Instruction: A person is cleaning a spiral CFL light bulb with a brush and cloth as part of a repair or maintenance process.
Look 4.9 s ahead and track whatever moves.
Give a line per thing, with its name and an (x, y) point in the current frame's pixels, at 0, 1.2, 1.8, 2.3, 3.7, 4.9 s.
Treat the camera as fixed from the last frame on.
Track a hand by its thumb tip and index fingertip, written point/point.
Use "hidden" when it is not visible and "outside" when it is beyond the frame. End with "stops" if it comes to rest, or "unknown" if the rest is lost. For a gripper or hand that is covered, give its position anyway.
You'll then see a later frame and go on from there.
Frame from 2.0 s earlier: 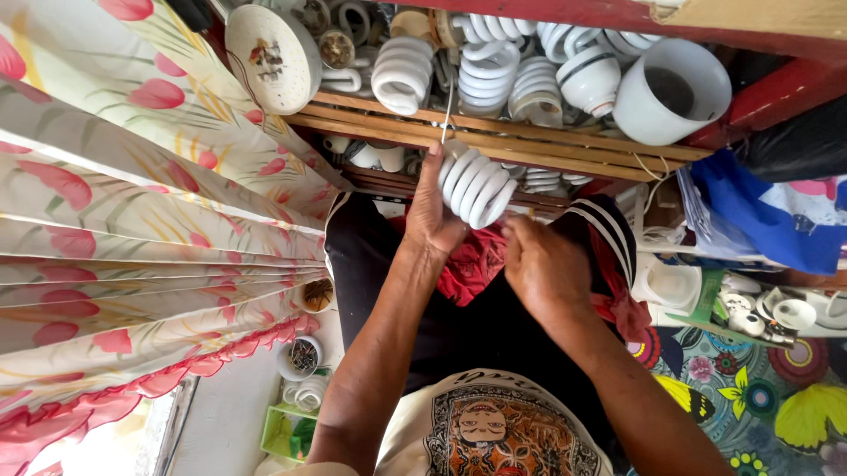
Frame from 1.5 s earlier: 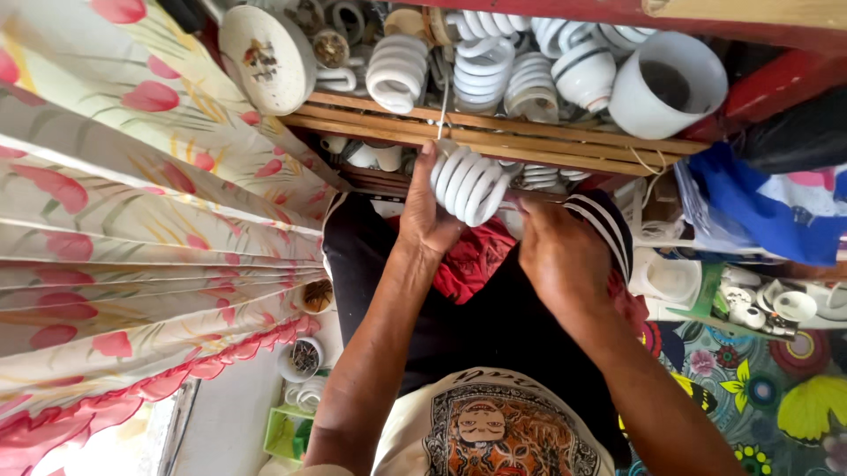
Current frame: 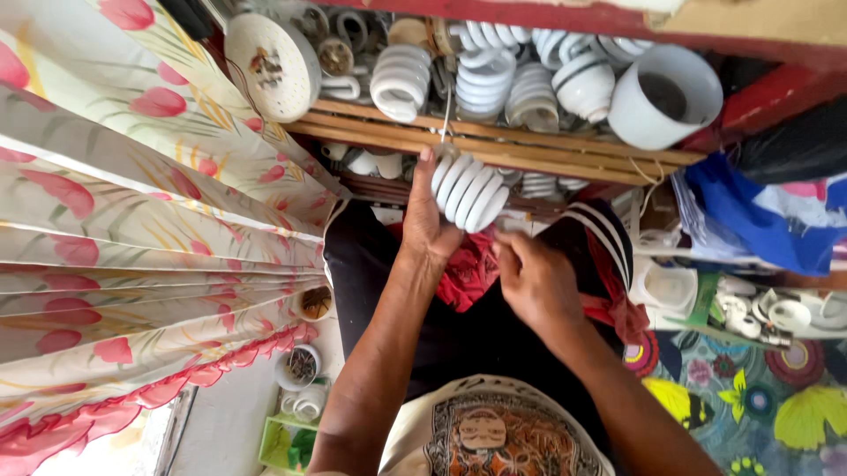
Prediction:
white spiral CFL bulb: (467, 190) (463, 193) (475, 193) (471, 192) (476, 233) (488, 260)
purple toothbrush: (490, 234) (491, 240) (496, 239) (491, 236) (542, 227) (549, 236)
left hand: (425, 126)/(445, 173) (426, 127)/(444, 165) (445, 142)/(461, 171) (437, 136)/(462, 152) (446, 185)/(471, 197) (473, 213)/(513, 216)
right hand: (495, 243)/(495, 236) (494, 256)/(490, 249) (494, 256)/(493, 248) (495, 245)/(494, 239) (553, 237)/(556, 230) (568, 233)/(571, 226)

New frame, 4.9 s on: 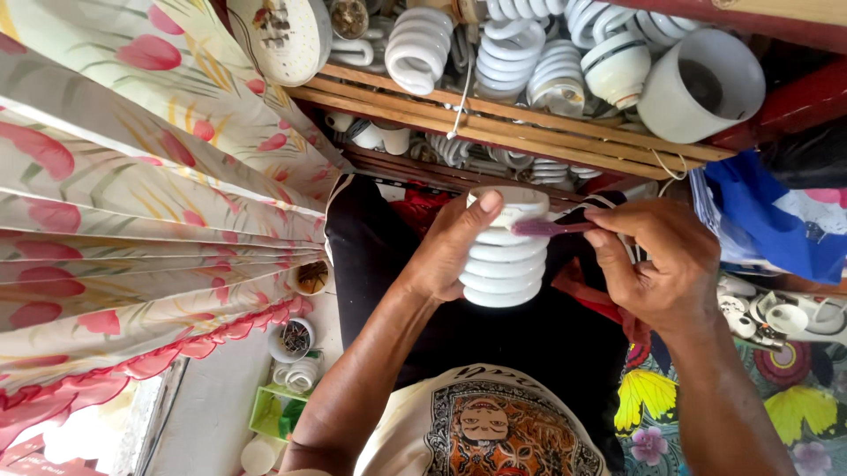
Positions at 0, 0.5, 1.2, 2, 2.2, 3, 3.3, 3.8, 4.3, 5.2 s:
white spiral CFL bulb: (504, 249) (493, 247) (491, 247) (491, 249) (500, 247) (485, 213) (481, 207) (483, 205) (482, 210) (484, 225)
purple toothbrush: (572, 227) (581, 229) (566, 224) (567, 223) (546, 222) (531, 242) (510, 259) (510, 244) (531, 223) (535, 226)
left hand: (494, 198)/(534, 203) (471, 196)/(534, 225) (453, 181)/(459, 227) (471, 200)/(519, 220) (488, 190)/(531, 220) (472, 153)/(483, 181) (457, 157)/(472, 175) (460, 156)/(472, 157) (453, 163)/(470, 163) (450, 180)/(460, 208)
right hand: (593, 227)/(596, 219) (601, 233)/(603, 224) (582, 222)/(584, 215) (576, 226)/(578, 217) (557, 218)/(560, 209) (554, 255)/(553, 255) (525, 263)/(526, 259) (522, 250)/(521, 251) (547, 240)/(548, 236) (548, 237)/(551, 230)

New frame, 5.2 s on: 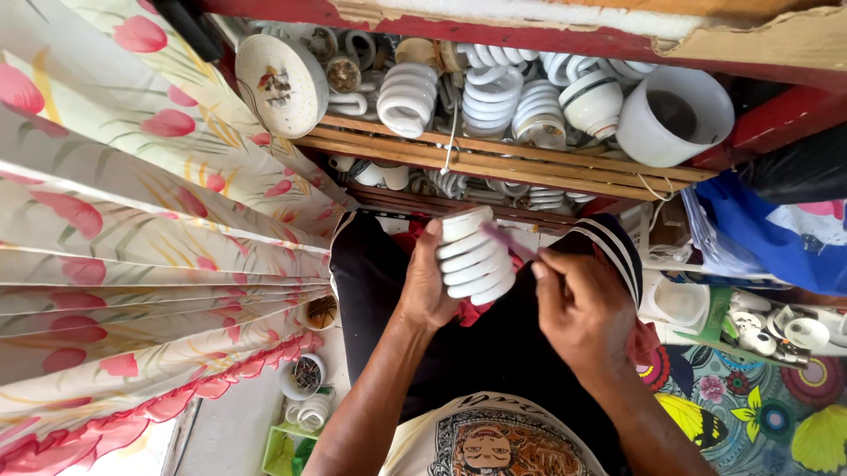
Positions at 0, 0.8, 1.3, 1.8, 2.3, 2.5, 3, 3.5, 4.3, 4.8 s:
white spiral CFL bulb: (475, 257) (473, 275) (476, 284) (483, 294) (481, 298) (487, 298) (485, 287) (479, 288) stops
purple toothbrush: (525, 254) (543, 252) (551, 258) (568, 274) (571, 275) (555, 266) (575, 256) (553, 258) (560, 263) (562, 271)
left hand: (440, 216)/(452, 241) (437, 222)/(436, 258) (450, 234)/(445, 267) (455, 235)/(462, 271) (471, 237)/(496, 274) (475, 240)/(501, 276) (474, 232)/(508, 265) (475, 232)/(517, 262) (469, 232)/(520, 259) (463, 235)/(510, 263)
right hand: (538, 264)/(540, 257) (554, 257)/(554, 249) (566, 252)/(565, 248) (587, 266)/(584, 265) (589, 267)/(583, 269) (577, 257)/(573, 259) (589, 254)/(589, 249) (568, 253)/(566, 249) (577, 259)/(577, 257) (583, 267)/(578, 268)

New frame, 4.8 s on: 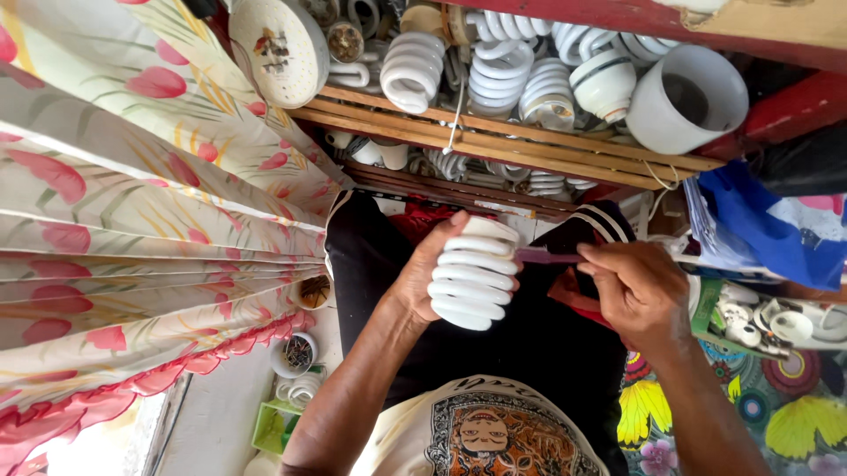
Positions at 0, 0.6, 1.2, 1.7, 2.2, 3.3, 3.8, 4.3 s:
white spiral CFL bulb: (474, 274) (477, 273) (476, 262) (617, 176) (659, 149) (565, 262) (535, 258) (537, 233)
purple toothbrush: (564, 258) (559, 251) (588, 240) (693, 166) (721, 98) hidden hidden (766, 107)
red cloth: (574, 295) (574, 295) (574, 295) (574, 295) (574, 295) (576, 312) (605, 232) (567, 197)
left hand: (464, 218)/(511, 248) (474, 215)/(491, 252) (440, 205)/(447, 241) (630, 112)/(611, 156) (652, 98)/(643, 124) (565, 221)/(574, 236) (507, 220)/(532, 243) (525, 179)/(569, 203)
right hand: (586, 254)/(581, 255) (570, 254)/(572, 249) (597, 254)/(596, 246) (681, 207)/(701, 182) (709, 130)/(705, 120) (611, 300)/(618, 285) (655, 228)/(664, 205) (624, 188)/(626, 159)

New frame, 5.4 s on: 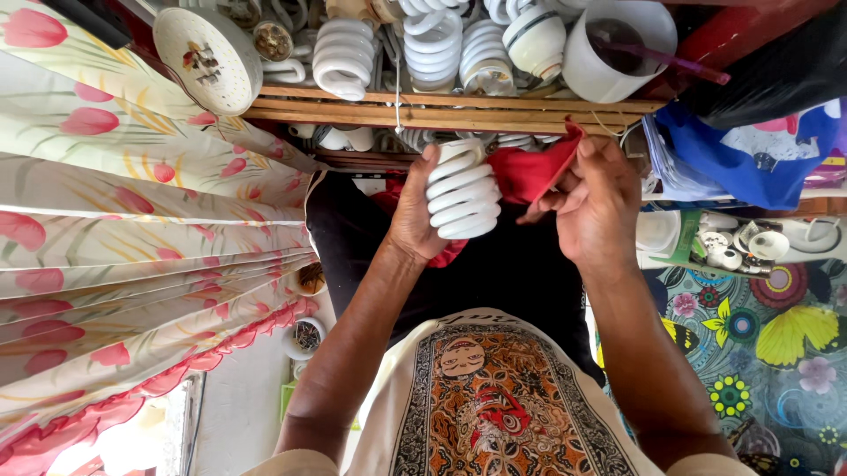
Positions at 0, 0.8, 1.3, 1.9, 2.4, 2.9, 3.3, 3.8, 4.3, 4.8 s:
white spiral CFL bulb: (462, 190) (442, 167) (456, 171) (423, 172) (424, 166) (427, 168) (422, 157) (432, 165) (438, 184) (442, 174)
red cloth: (532, 168) (480, 167) (494, 143) (519, 161) (451, 187) (467, 167) (481, 208) (495, 250) (488, 242) (469, 233)
left hand: (436, 140)/(462, 164) (444, 144)/(428, 127) (435, 138)/(421, 128) (410, 144)/(380, 142) (450, 152)/(411, 147) (456, 159)/(423, 147) (443, 146)/(415, 134) (459, 147)/(425, 141) (461, 172)/(419, 152) (453, 157)/(420, 136)
right hand: (584, 145)/(580, 155) (494, 148)/(496, 137) (520, 140)/(516, 135) (535, 148)/(531, 143) (456, 188)/(445, 163) (467, 191)/(472, 136) (463, 166)/(458, 127) (466, 146)/(448, 146) (446, 124)/(438, 148) (469, 136)/(448, 133)

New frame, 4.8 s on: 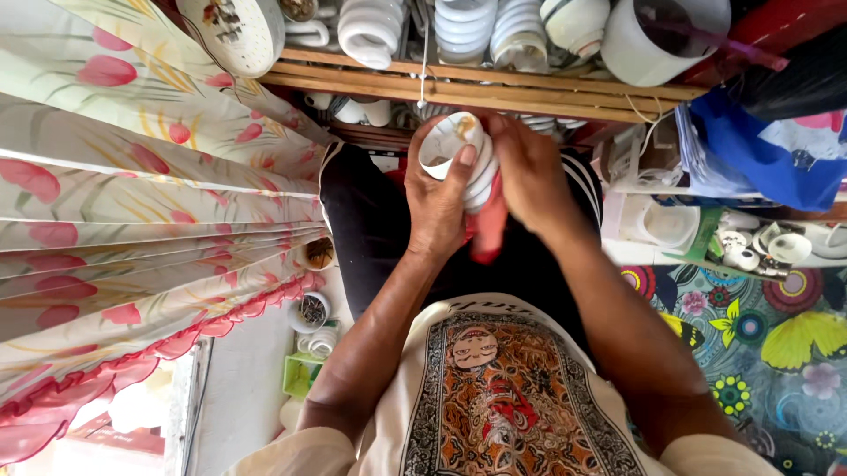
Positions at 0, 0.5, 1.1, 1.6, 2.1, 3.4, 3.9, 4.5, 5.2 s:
white spiral CFL bulb: (466, 159) (455, 168) (465, 171) (475, 185) (454, 199) (471, 179) (471, 194) (455, 178) (446, 172)
red cloth: (490, 222) (483, 178) (491, 217) (501, 209) (477, 150) (503, 127) (502, 198) (490, 182) (534, 154)
left hand: (479, 141)/(444, 117) (442, 150)/(436, 130) (456, 141)/(453, 139) (461, 148)/(466, 160) (450, 154)/(459, 164) (451, 143)/(463, 149) (468, 168)/(457, 151) (425, 148)/(436, 130) (411, 144)/(420, 128)
right hand: (498, 119)/(475, 115) (497, 181)/(490, 140) (512, 156)/(494, 132) (517, 148)/(491, 154) (461, 200)/(449, 198) (509, 161)/(497, 145) (503, 157)/(480, 140) (499, 150)/(485, 119) (550, 147)/(537, 138)

